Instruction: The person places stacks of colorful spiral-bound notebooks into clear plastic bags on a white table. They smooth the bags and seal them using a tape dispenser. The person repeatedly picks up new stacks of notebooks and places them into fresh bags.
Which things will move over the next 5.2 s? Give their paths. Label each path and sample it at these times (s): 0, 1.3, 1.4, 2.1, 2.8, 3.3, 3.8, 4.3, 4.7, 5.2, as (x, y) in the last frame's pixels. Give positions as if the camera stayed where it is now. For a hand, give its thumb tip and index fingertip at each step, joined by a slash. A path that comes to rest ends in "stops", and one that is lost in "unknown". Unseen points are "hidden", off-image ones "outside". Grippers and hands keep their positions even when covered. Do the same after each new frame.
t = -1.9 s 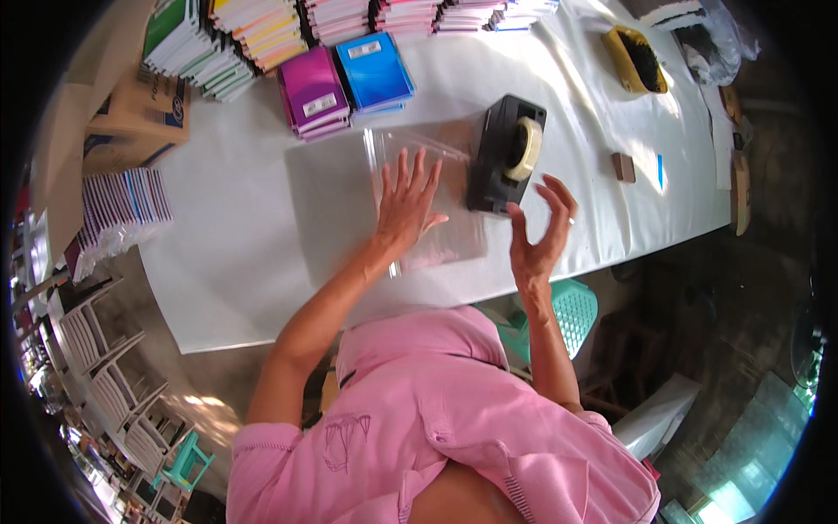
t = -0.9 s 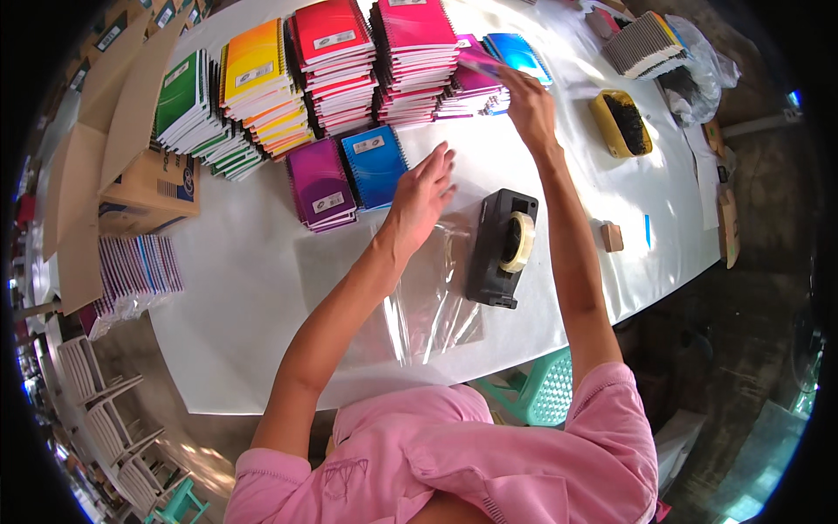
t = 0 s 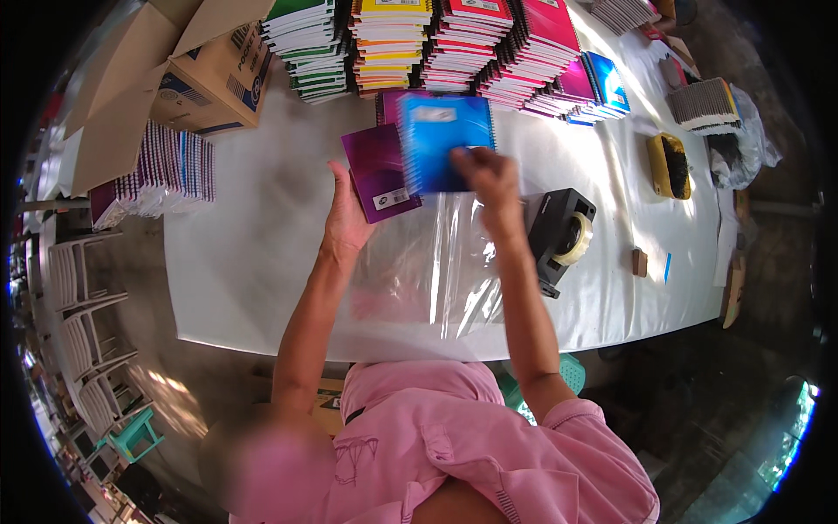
purple spiral notebook: (378, 170) (398, 103) hidden hidden hidden hidden hidden hidden hidden hidden
pink spiral notebook: (547, 20) (445, 125) (415, 127) hidden hidden hidden hidden hidden hidden hidden
red spiral notebook: (477, 7) (477, 7) (477, 7) (383, 136) (340, 131) (350, 140) (400, 175) (431, 137) (454, 138) (483, 168)
yellow spiral notebook: (392, 5) (392, 5) (392, 5) (392, 5) (349, 171) (305, 137) (329, 105) (386, 167) (407, 171) (426, 192)
green spiral notebook: (296, 5) (296, 5) (296, 5) (296, 5) (296, 5) outside (350, 129) (380, 105) (433, 117) (471, 145)
yellow spiral notebook: hidden hidden hidden hidden outside outside outside outside (387, 97) (435, 112)
red spiral notebook: hidden hidden hidden outside outside outside outside outside outside (491, 130)
left hand: (340, 160)/(382, 151) (397, 93)/(438, 94) (406, 106)/(422, 101) (357, 105)/(379, 109) (309, 128)/(369, 124) (258, 126)/(290, 112) (309, 115)/(352, 103) (323, 98)/(364, 89) (348, 99)/(378, 88) (404, 107)/(439, 109)
right hand: (458, 150)/(456, 161) (462, 157)/(449, 144) (447, 108)/(444, 81) (412, 43)/(402, 20) (383, 126)/(362, 128) (326, 15)/(312, 1) (374, 71)/(346, 73) (416, 37)/(397, 18) (489, 19)/outside (516, 85)/(497, 81)

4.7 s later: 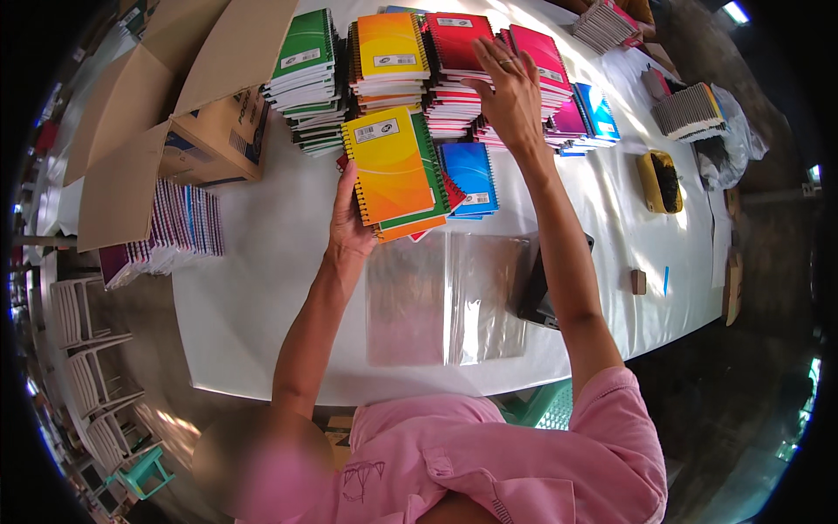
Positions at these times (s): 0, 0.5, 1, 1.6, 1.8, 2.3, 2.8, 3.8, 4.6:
clear plastic wrapping sheet: (448, 299) (448, 299) (448, 299) (448, 299) (448, 299) (448, 299) (448, 299) (448, 299) (465, 298)
red spiral notebook: (453, 194) (487, 217) (515, 239) (501, 304) (495, 330) hidden hidden hidden hidden
yellow spiral notebook: (411, 229) (433, 246) hidden hidden hidden hidden hidden hidden hidden
green spiral notebook: (432, 177) (472, 197) (505, 215) hidden hidden hidden hidden hidden hidden
yellow spiral notebook: (389, 165) (435, 175) (470, 156) (441, 207) (447, 239) hidden hidden hidden hidden
red spiral notebook: (460, 42) (490, 191) (465, 217) (433, 244) (472, 299) hidden hidden (479, 304) (479, 304)
blue spiral notebook: (597, 111) (597, 111) (591, 110) (501, 292) (434, 298) (444, 289) (447, 306) (454, 303) (456, 304)
left hand: (349, 165)/(376, 149) (403, 168)/(436, 165) (430, 195)/(448, 193) (400, 234)/(447, 232) (376, 286)/(434, 268) (426, 338)/(414, 266) (430, 340)/(419, 288) (431, 285)/(425, 275) (443, 297)/(427, 272)
right hand: (477, 70)/(468, 50) (510, 143)/(493, 144) (594, 125)/(616, 133) (492, 253)/(475, 221) (494, 294)/(505, 221) (437, 352)/(461, 290) (438, 347)/(462, 296) (507, 312)/(513, 298) (505, 317)/(519, 321)

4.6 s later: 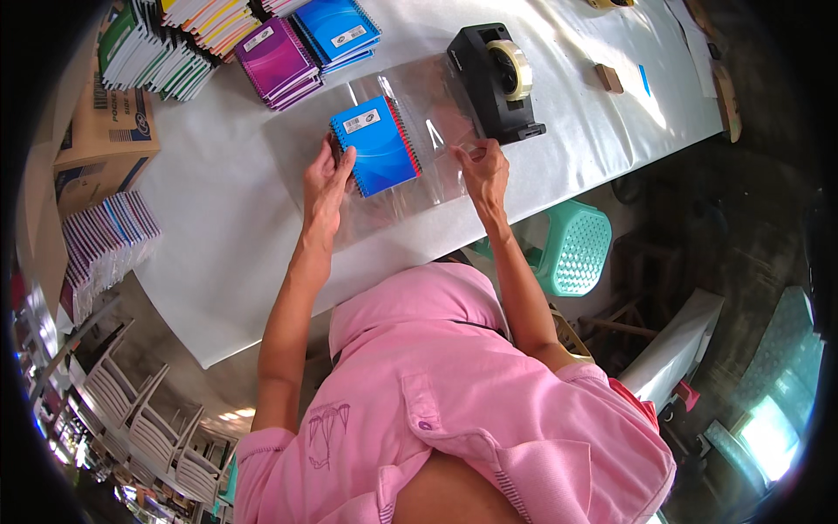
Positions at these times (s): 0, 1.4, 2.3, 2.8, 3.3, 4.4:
clear plastic wrapping sheet: (403, 144) (399, 145) (398, 147) (362, 158) (374, 152) (360, 156)
left hand: (356, 145)/(340, 131) (372, 158)/(332, 138) (372, 157)/(332, 138) (323, 195)/(309, 174) (391, 222)/(395, 184) (312, 167)/(281, 140)
right hand: (454, 147)/(475, 148) (470, 147)/(475, 151) (478, 159)/(452, 137) (401, 156)/(381, 153) (374, 178)/(381, 177) (368, 171)/(376, 162)

